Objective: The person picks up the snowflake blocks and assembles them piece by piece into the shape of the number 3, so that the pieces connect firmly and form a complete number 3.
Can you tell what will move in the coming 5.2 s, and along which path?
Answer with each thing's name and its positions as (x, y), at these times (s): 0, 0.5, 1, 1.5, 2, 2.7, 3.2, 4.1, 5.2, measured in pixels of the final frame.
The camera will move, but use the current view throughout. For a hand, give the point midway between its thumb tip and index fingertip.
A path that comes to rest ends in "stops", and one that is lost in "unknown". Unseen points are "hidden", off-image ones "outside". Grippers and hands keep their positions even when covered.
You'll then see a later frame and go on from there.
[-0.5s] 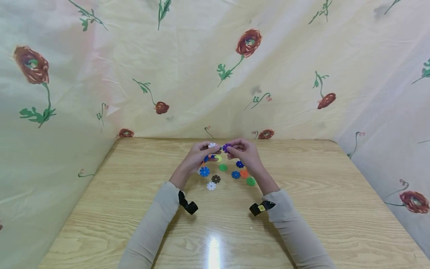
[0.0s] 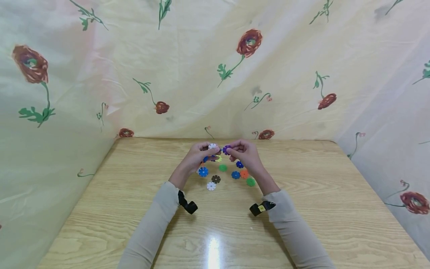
purple snowflake block: (226, 149) (226, 149) (226, 149) (227, 146) (226, 149) (223, 146) (222, 147) (221, 149) (217, 145)
green snowflake block: (251, 182) (251, 182) (251, 182) (251, 182) (251, 182) (251, 182) (251, 182) (247, 181) (226, 148)
right hand: (235, 148) (235, 148) (235, 147) (236, 145) (236, 147) (236, 153) (252, 170) (252, 185) (234, 149)

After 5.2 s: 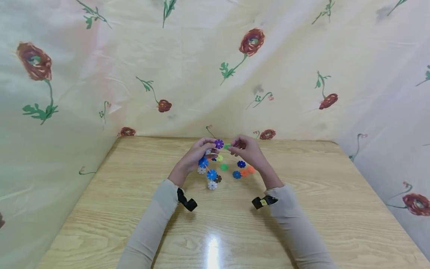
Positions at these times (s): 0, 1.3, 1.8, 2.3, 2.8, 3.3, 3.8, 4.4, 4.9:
chain of interlocked snowflake blocks: (204, 162) (208, 166) (210, 169) (209, 169) (208, 169) (207, 169) (208, 173) (197, 171) (195, 168)
purple snowflake block: (219, 143) (218, 146) (220, 148) (219, 148) (219, 149) (218, 149) (216, 157) (204, 153) (203, 155)
green snowflake block: (228, 146) (226, 144) (227, 147) (227, 148) (226, 148) (225, 148) (223, 154) hidden hidden
left hand: (223, 143) (225, 144) (226, 146) (226, 146) (226, 146) (226, 146) (226, 154) (218, 154) (215, 150)
right hand: (236, 148) (234, 146) (234, 147) (233, 148) (232, 149) (232, 149) (230, 155) (225, 173) (218, 186)

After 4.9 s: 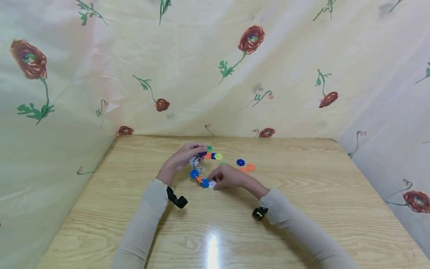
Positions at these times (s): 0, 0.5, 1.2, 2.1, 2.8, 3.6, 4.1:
chain of interlocked snowflake blocks: (194, 167) (199, 169) (203, 171) (203, 171) (204, 172) stops
purple snowflake block: (202, 154) (207, 153) (210, 154) (210, 154) (210, 154) hidden hidden
white snowflake block: (212, 184) (224, 175) (225, 151) (226, 152) (225, 152) stops
left hand: (214, 149) (220, 152) (224, 152) (225, 153) stops
right hand: (218, 185) (229, 177) (232, 150) stops

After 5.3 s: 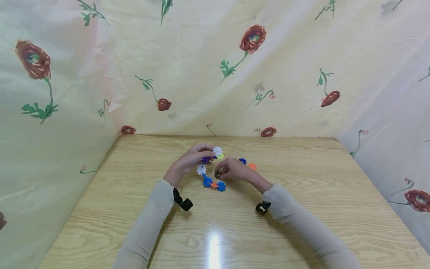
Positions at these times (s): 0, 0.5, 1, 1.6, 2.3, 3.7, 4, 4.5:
brown snowflake block: (218, 175) (222, 174) (224, 162) (223, 150) (222, 150) (223, 153) (221, 152) (221, 150)
right hand: (225, 176) (229, 175) (231, 161) (232, 149) (230, 150) (228, 153) (234, 156) (243, 173)

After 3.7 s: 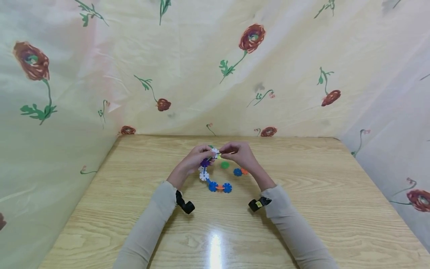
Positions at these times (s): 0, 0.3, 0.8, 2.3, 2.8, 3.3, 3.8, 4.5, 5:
blue snowflake block: (237, 172) (237, 172) (237, 171) (230, 147) (227, 149) stops
right hand: (227, 153) (234, 156) (243, 173) (238, 146) (236, 147) (234, 147) (235, 148) (249, 166) (252, 172)

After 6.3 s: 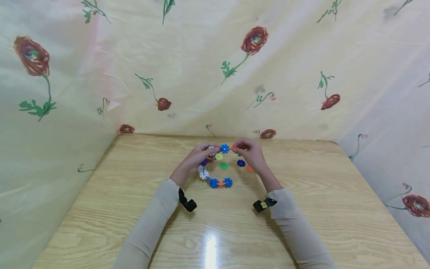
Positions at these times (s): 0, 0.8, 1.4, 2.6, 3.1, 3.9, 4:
right hand: (239, 147) (240, 149) (239, 150) (237, 150) (238, 149) (244, 154) (247, 155)

